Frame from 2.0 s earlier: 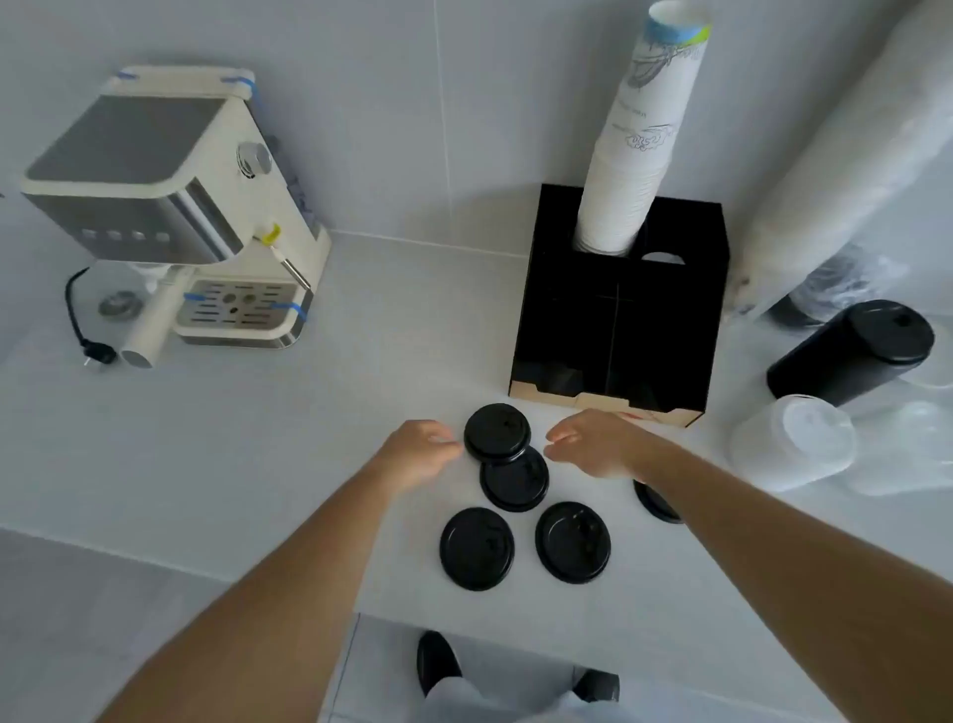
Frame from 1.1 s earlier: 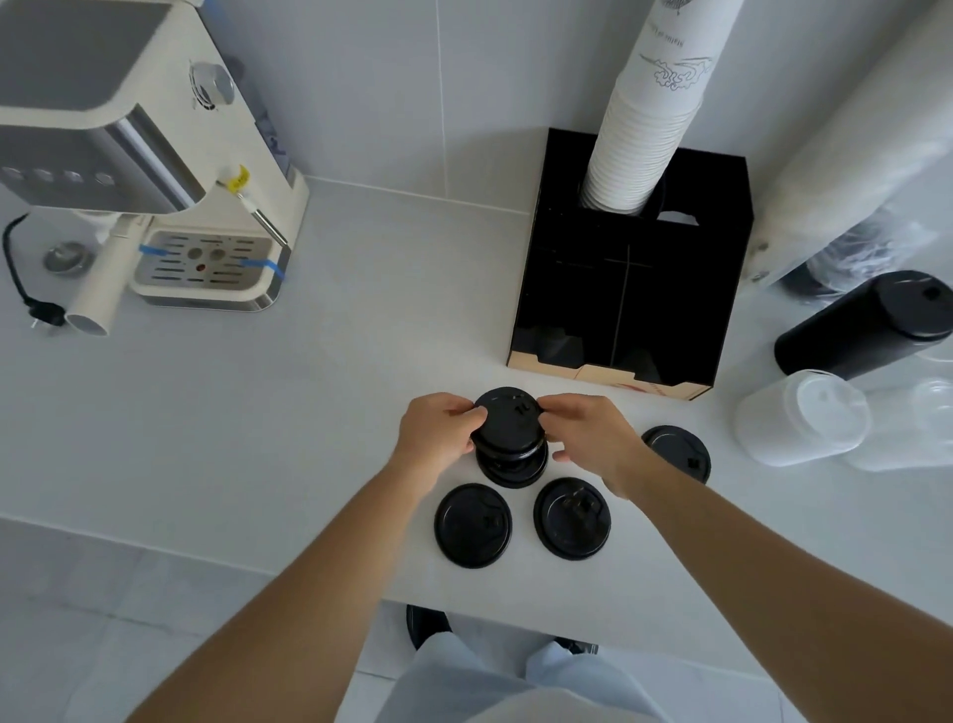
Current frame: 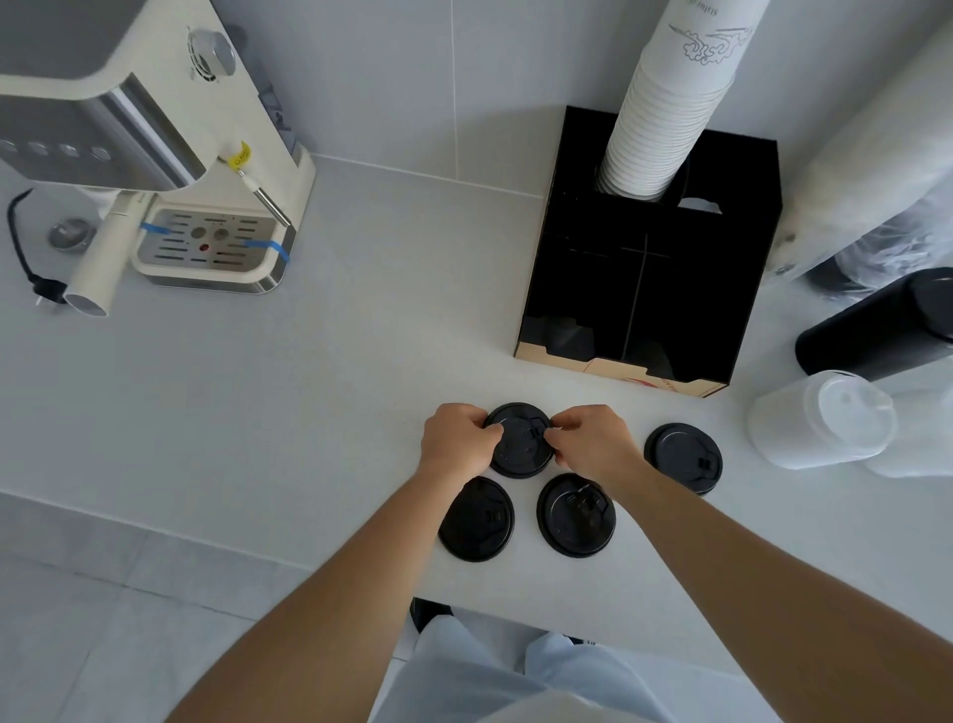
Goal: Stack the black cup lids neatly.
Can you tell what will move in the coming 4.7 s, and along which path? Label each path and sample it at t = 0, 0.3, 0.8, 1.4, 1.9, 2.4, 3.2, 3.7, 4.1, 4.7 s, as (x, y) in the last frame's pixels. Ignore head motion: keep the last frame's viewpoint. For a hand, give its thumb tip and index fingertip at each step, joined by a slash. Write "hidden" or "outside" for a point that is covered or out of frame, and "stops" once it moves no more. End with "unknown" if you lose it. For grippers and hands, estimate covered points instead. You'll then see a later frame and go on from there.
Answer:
black cup lid: (518, 440) (517, 440) (518, 439) (478, 496) (474, 539) (473, 514) (470, 526) (483, 534) (549, 539) (578, 515)
left hand: (501, 425)/(493, 430) (501, 419)/(504, 428) (502, 422)/(494, 411) (477, 460)/(481, 441) (454, 525)/(460, 498) (462, 489)/(465, 467) (467, 509)/(461, 486) (469, 519)/(468, 507) (526, 513)/(525, 510) (558, 491)/(555, 504)
right hand: (556, 432)/(545, 435) (550, 430)/(541, 437) (543, 415)/(535, 421) (506, 496)/(502, 480) (502, 548)/(504, 531) (499, 531)/(503, 515) (485, 538)/(497, 540) (509, 558)/(514, 543) (585, 540)/(593, 524) (618, 515)/(618, 504)

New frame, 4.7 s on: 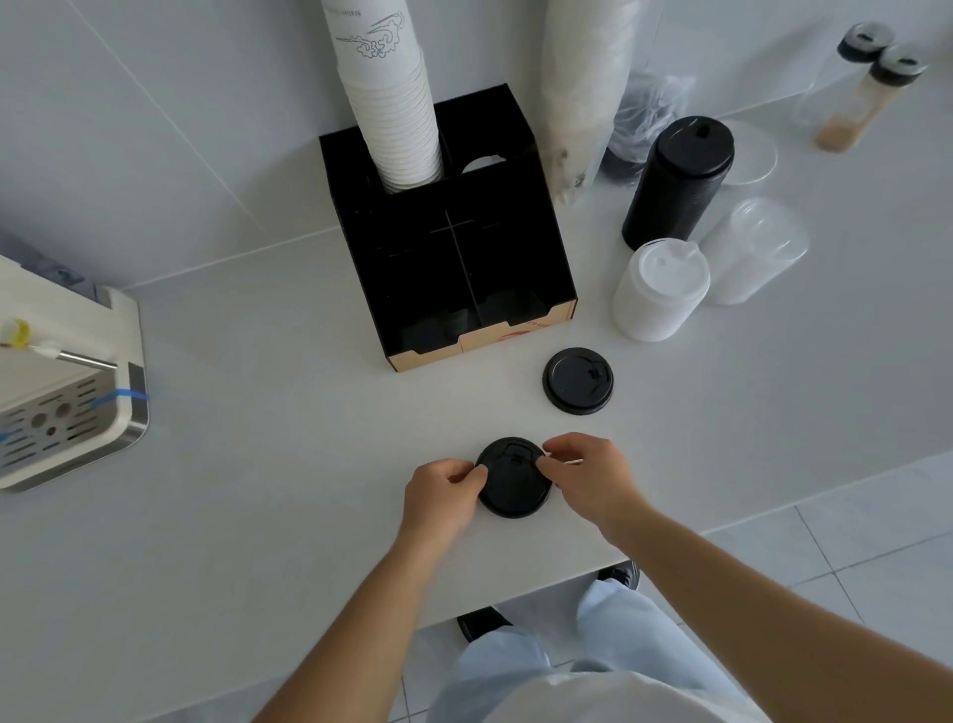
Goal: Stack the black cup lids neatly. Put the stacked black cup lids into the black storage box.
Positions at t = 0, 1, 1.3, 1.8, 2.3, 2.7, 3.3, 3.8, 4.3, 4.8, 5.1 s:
black cup lid: (512, 477) (559, 418) (570, 399) (576, 383) (571, 382) (573, 391) (539, 379) (462, 320) (419, 306) stops
left hand: (483, 467)/(487, 480) (545, 392)/(532, 387) (567, 367)/(556, 358) (574, 350)/(562, 338) (572, 348)/(557, 339) (568, 364)/(574, 368) (516, 371)/(504, 365) (435, 329)/(427, 330) (395, 322)/(383, 313) (366, 274)/(397, 298) (363, 261)/(398, 293)
right hand: (541, 458)/(541, 448) (593, 412)/(592, 412) (606, 400)/(606, 405) (603, 388)/(608, 391) (600, 381)/(611, 388) (604, 388)/(602, 397) (563, 355)/(565, 350) (485, 298)/(484, 283) (429, 280)/(430, 271) (401, 227)/(431, 277) (399, 238)/(431, 275)

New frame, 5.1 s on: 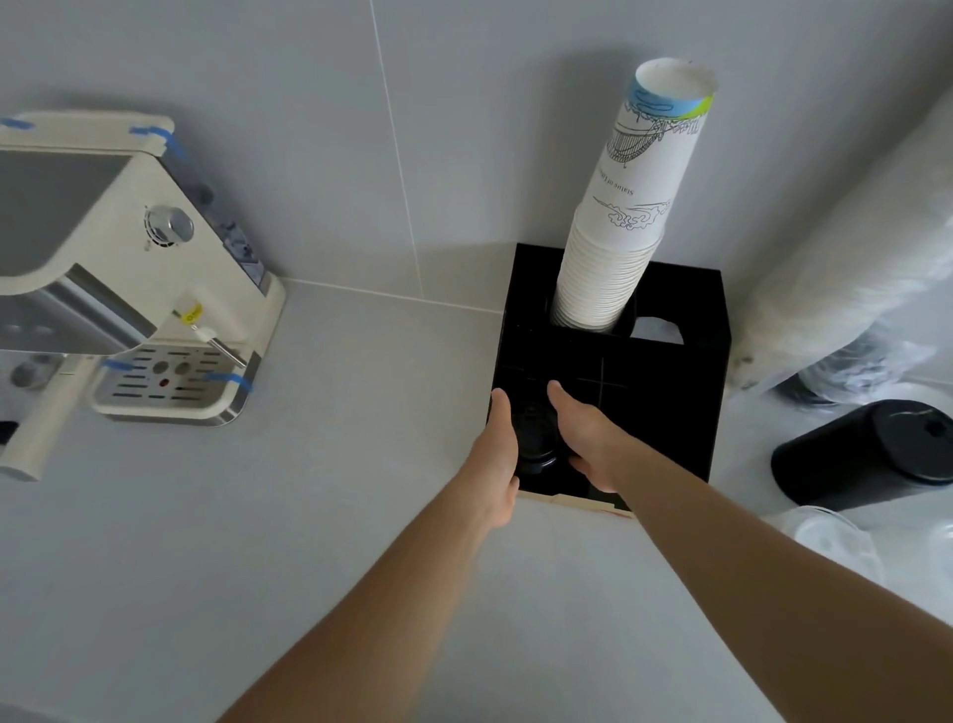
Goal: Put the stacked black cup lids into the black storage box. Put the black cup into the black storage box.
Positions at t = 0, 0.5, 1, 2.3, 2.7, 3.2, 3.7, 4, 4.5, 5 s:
black ribbed cup: (865, 455) (865, 455) (865, 455) (865, 455) (865, 456) (853, 457) (839, 459) (843, 460) (848, 444) (849, 441)
left hand: (507, 388)/(518, 418) (492, 397)/(502, 433) (488, 436)/(537, 450) (866, 433)/(858, 444) (923, 445)/(881, 427) (859, 414)/(852, 437) (828, 411)/(794, 452) (837, 414)/(796, 457) (821, 403)/(793, 442) (771, 427)/(793, 464)
right hand: (548, 374)/(554, 408) (577, 375)/(576, 402) (711, 419)/(644, 430) outside (944, 446)/(919, 422) (937, 446)/(930, 427) (942, 459)/(919, 433) (951, 461)/(925, 436) outside/(947, 423) outside

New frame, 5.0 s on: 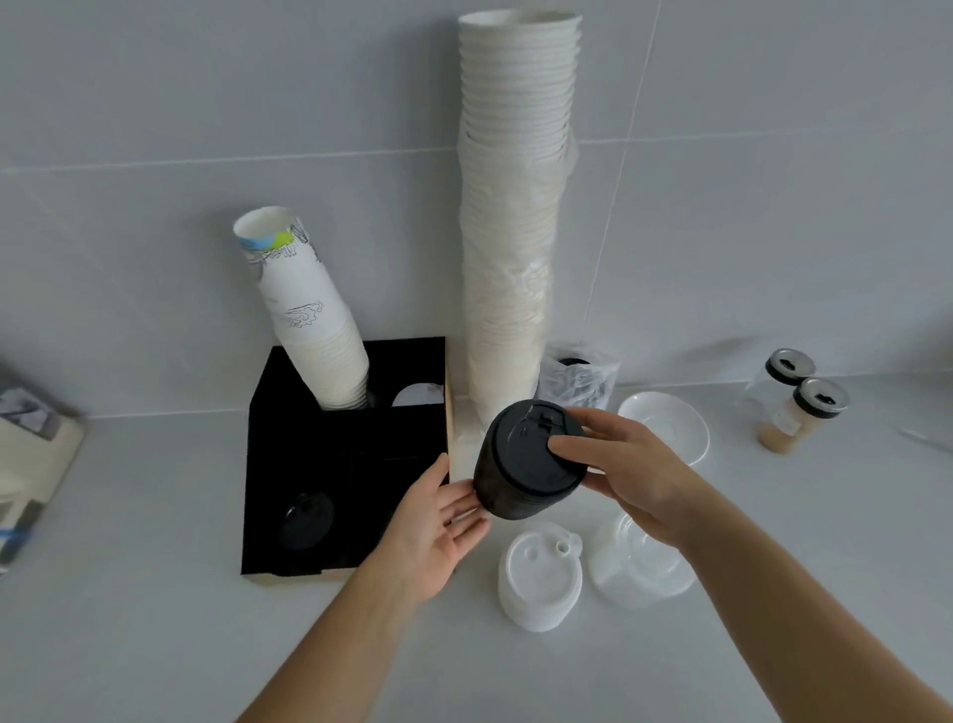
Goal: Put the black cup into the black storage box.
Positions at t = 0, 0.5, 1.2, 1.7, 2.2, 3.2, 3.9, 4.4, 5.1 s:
black ribbed cup: (529, 458) (416, 490) (296, 493) (288, 491) (294, 487) (298, 494) (276, 499) stops
left hand: (452, 462)/(487, 489) (321, 537)/(369, 541) (196, 541)/(258, 546) (210, 504)/(261, 513) (235, 491)/(276, 489) (237, 497)/(283, 499) (223, 495)/(252, 498) (168, 557)/(210, 546) (318, 576)/(350, 579)
right hand: (555, 448)/(539, 420) (417, 472)/(418, 459) (276, 465)/(286, 459) (263, 467)/(278, 457) (272, 462)/(288, 456) (276, 471)/(290, 461) (272, 467)/(287, 453) (307, 467)/(332, 451) (571, 596)/(550, 587)

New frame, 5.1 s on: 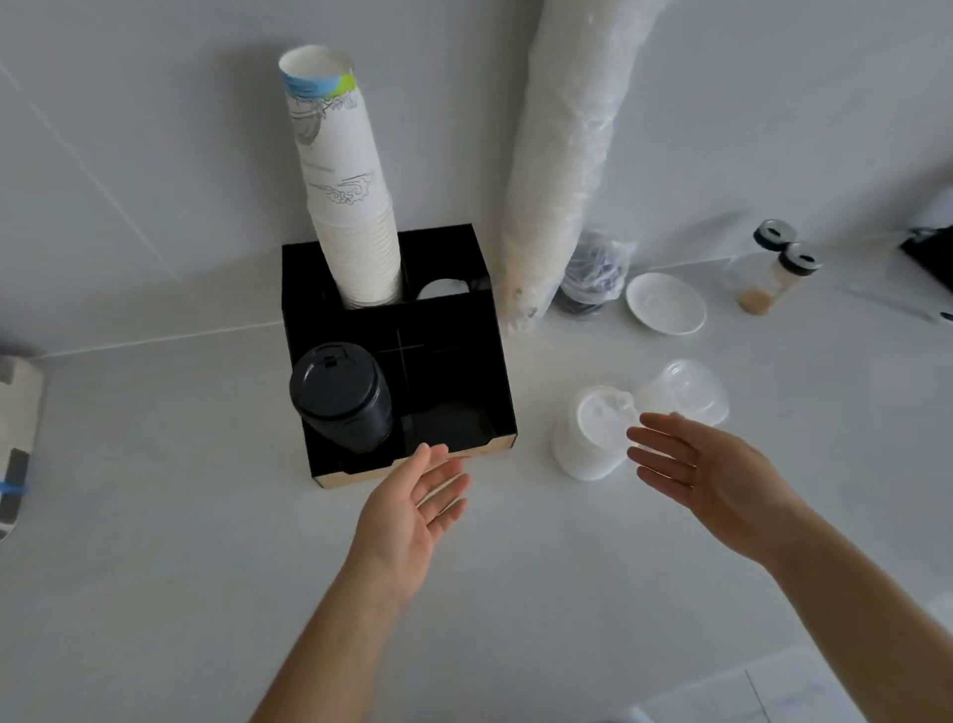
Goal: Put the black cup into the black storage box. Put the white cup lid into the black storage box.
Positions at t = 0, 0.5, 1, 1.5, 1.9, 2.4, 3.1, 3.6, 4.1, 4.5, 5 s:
stack of white cup lids: (594, 432) (594, 432) (583, 436) (578, 432) (576, 410) (531, 322) (453, 245) (441, 245) (441, 264) stops
left hand: (428, 450)/(453, 451) (553, 439)/(538, 447) (591, 422)/(596, 423) (584, 421)/(583, 418) (578, 411)/(569, 400) (528, 331)/(516, 316) (457, 237)/(445, 242) (437, 221)/(438, 230) (436, 256)/(441, 255) (451, 258)/(445, 258) (452, 252)/(457, 254)
right hand: (666, 424)/(639, 424) (640, 450)/(633, 445) (630, 430)/(619, 417) (626, 426)/(617, 413) (643, 398)/(615, 391) (601, 311)/(576, 304) (494, 220)/(484, 232) (468, 215)/(463, 226) (459, 255)/(470, 257) (465, 268)/(469, 263) (472, 253)/(469, 253)

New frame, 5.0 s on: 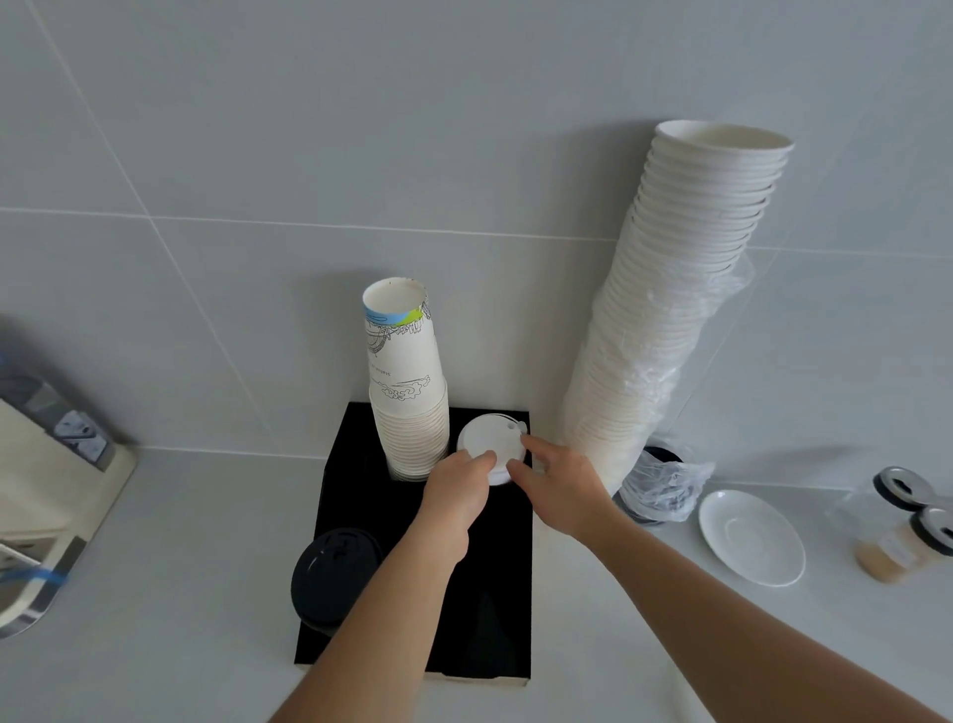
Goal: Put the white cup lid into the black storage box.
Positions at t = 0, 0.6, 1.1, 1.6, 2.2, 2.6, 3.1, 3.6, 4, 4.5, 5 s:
stack of translucent cup lids: (734, 698) (734, 698) (734, 698) (734, 698) (732, 699) (724, 700) (745, 703) (722, 694) (638, 672) (504, 628) (462, 610)
left hand: (492, 455)/(497, 458) (453, 515)/(477, 508) (573, 605)/(597, 606) (706, 680)/(684, 673) (737, 693)/(722, 679) (727, 689)/(727, 695) (744, 689)/(738, 690) (713, 701)/(695, 686) (631, 694)/(595, 656) (478, 681)/(497, 670) (442, 649)/(439, 666)
right hand: (513, 459)/(514, 452) (665, 481)/(626, 483) (899, 608)/(838, 599) (877, 694)/(848, 679) (785, 701)/(784, 686) (779, 695)/(764, 677) (803, 697)/(780, 685) (782, 690)/(767, 683) (686, 666)/(669, 651) (513, 610)/(511, 594) (459, 580)/(456, 573)

